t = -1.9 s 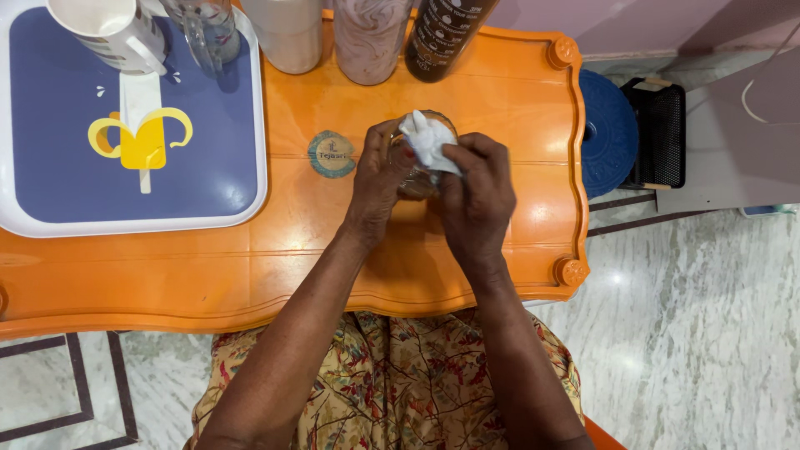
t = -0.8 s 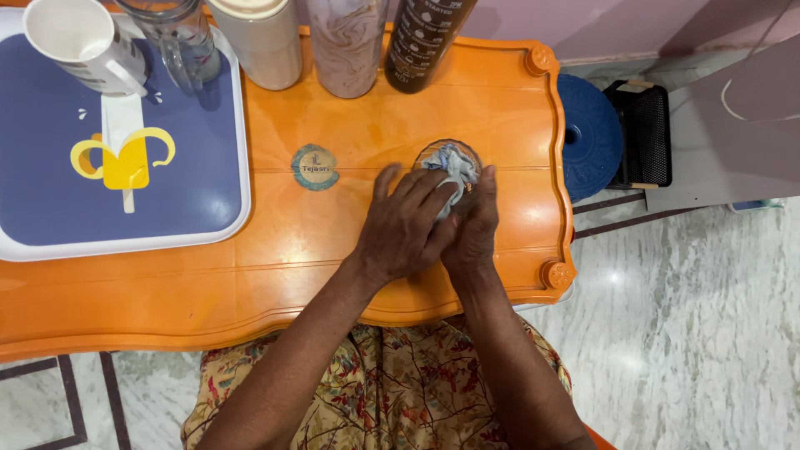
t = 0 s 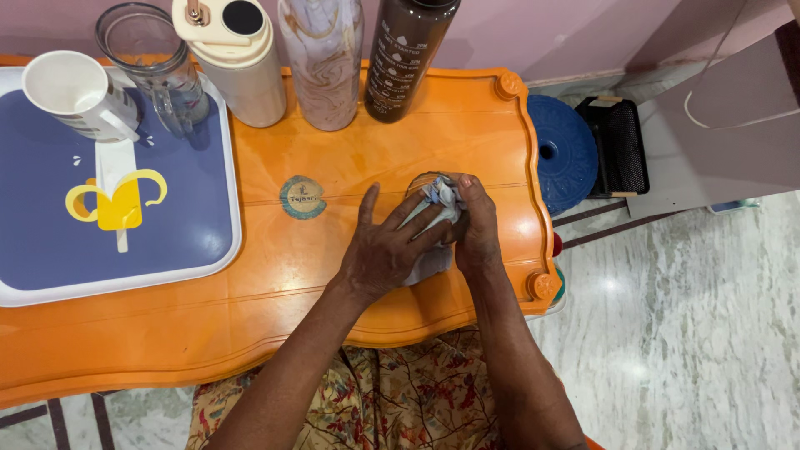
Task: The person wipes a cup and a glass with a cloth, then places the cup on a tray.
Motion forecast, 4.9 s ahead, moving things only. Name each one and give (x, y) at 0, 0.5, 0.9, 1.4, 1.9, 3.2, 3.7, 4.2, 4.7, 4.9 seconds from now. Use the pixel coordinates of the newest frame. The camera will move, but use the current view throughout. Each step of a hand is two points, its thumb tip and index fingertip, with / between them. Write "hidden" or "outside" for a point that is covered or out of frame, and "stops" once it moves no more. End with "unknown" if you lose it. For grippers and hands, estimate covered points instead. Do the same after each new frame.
small ribbed glass cup: (438, 204) (436, 192) (450, 198) (429, 198) (432, 183) (440, 196) (443, 201) (438, 197) (442, 192) (444, 194)
white cloth with blue stripe: (436, 215) (442, 193) (436, 174) (426, 203) (420, 187) (434, 208) (439, 196) (432, 202) (432, 192) (427, 201)
left hand: (434, 249)/(447, 222) (443, 248)/(452, 216) (411, 217)/(433, 187) (436, 256)/(453, 210) (438, 224)/(441, 191) (434, 252)/(454, 205) (450, 253)/(459, 222) (458, 247)/(454, 211) (437, 244)/(445, 208) (436, 242)/(442, 218)
right hand: (470, 181)/(445, 179) (459, 181)/(448, 161) (483, 173)/(447, 158) (458, 185)/(440, 177) (452, 196)/(438, 158) (469, 180)/(440, 176) (486, 175)/(435, 180) (469, 180)/(434, 174) (482, 169)/(439, 160) (474, 192)/(444, 149)

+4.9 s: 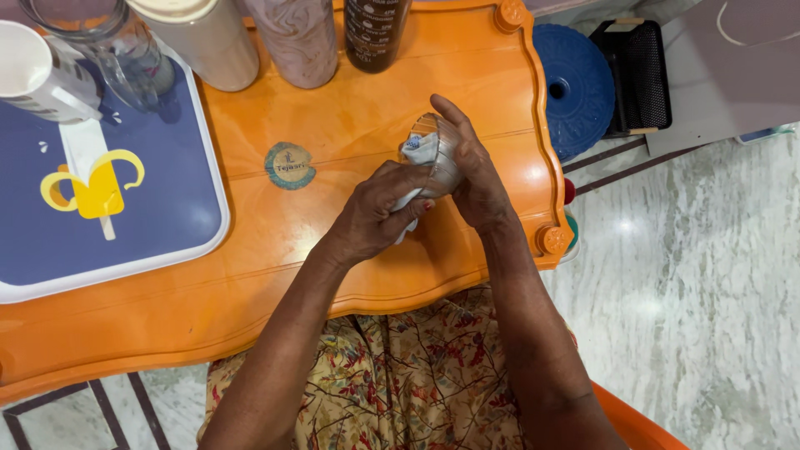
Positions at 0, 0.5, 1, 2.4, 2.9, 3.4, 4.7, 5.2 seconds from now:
small ribbed glass cup: (436, 151) (436, 151) (409, 150) (398, 154) (402, 122) (403, 128) (407, 108) (407, 108)
white cloth with blue stripe: (419, 160) (405, 116) (387, 120) (388, 136) (345, 146) (354, 142) (380, 154) (409, 175)
left hand: (430, 205)/(436, 178) (394, 166)/(385, 125) (406, 166)/(400, 122) (383, 147)/(356, 112) (342, 131)/(317, 89) (343, 149)/(322, 92) (372, 148)/(352, 97) (340, 162)/(327, 80)
right hand: (467, 148)/(435, 100) (468, 125)/(456, 137) (424, 162)/(401, 160) (412, 167)/(392, 146) (429, 148)/(421, 129) (390, 173)/(414, 158) (394, 192)/(404, 127) (429, 161)/(444, 168)

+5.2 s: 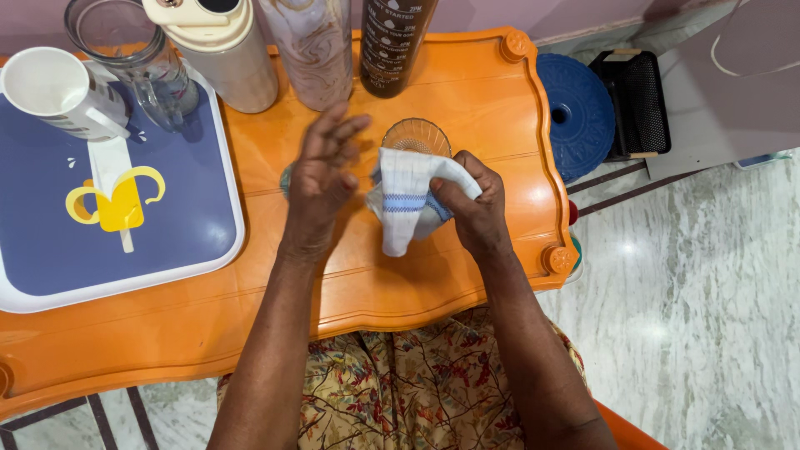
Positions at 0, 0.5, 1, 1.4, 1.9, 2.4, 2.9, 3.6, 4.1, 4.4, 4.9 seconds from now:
small ribbed glass cup: (415, 140) (415, 140) (415, 140) (415, 152) (406, 157) (425, 174) (429, 171) (390, 180) (378, 186) (363, 176) (363, 181)
white cloth with blue stripe: (416, 194) (416, 178) (407, 180) (312, 145) (386, 151) (401, 150) (403, 152) (382, 148) (385, 155) (369, 147) (385, 156)
left hand: (354, 181)/(343, 107) (381, 176)/(372, 124) (398, 186)/(398, 161) (306, 151)/(287, 136) (383, 165)/(379, 126) (419, 181)/(402, 139) (425, 197)/(411, 152) (388, 157)/(386, 128) (395, 164)/(388, 136) (373, 145)/(378, 126) (412, 180)/(397, 136)
right hand: (435, 181)/(450, 187) (444, 161)/(437, 150) (415, 193)/(421, 157) (397, 207)/(401, 179) (401, 192)/(399, 179) (409, 191)/(415, 194) (421, 196)/(419, 185) (396, 214)/(400, 197) (393, 215)/(384, 180) (390, 214)/(379, 185) (406, 189)/(408, 202)

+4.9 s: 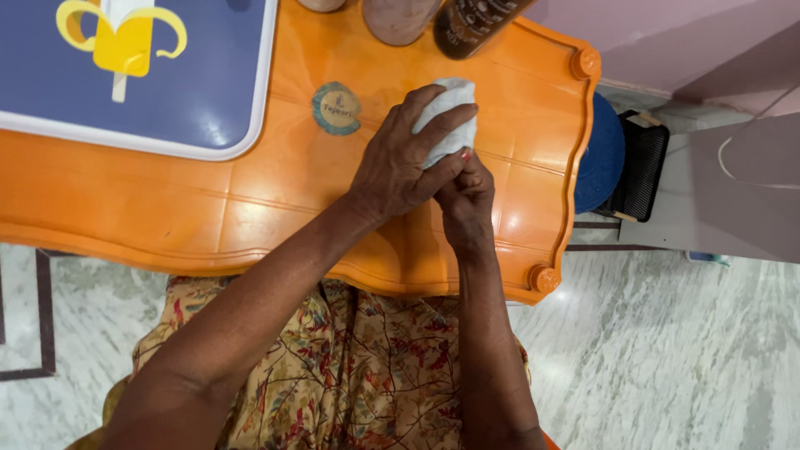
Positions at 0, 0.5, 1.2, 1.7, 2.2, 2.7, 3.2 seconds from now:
small ribbed glass cup: (438, 142) (436, 148) (466, 141) (484, 141) (452, 139) hidden hidden
white cloth with blue stripe: (448, 121) (429, 108) (444, 115) (458, 125) (429, 109) (443, 123) (442, 129)
left hand: (465, 158)/(468, 106) (444, 109)/(447, 95) (444, 128)/(451, 94) (475, 167)/(485, 120) (426, 114)/(435, 89) (450, 146)/(456, 108) (459, 157)/(463, 111)
right hand: (440, 163)/(439, 177) (414, 185)/(416, 167) (440, 179)/(459, 139) (450, 178)/(455, 138) (426, 180)/(437, 141) (415, 190)/(418, 173) (418, 187)/(426, 164)

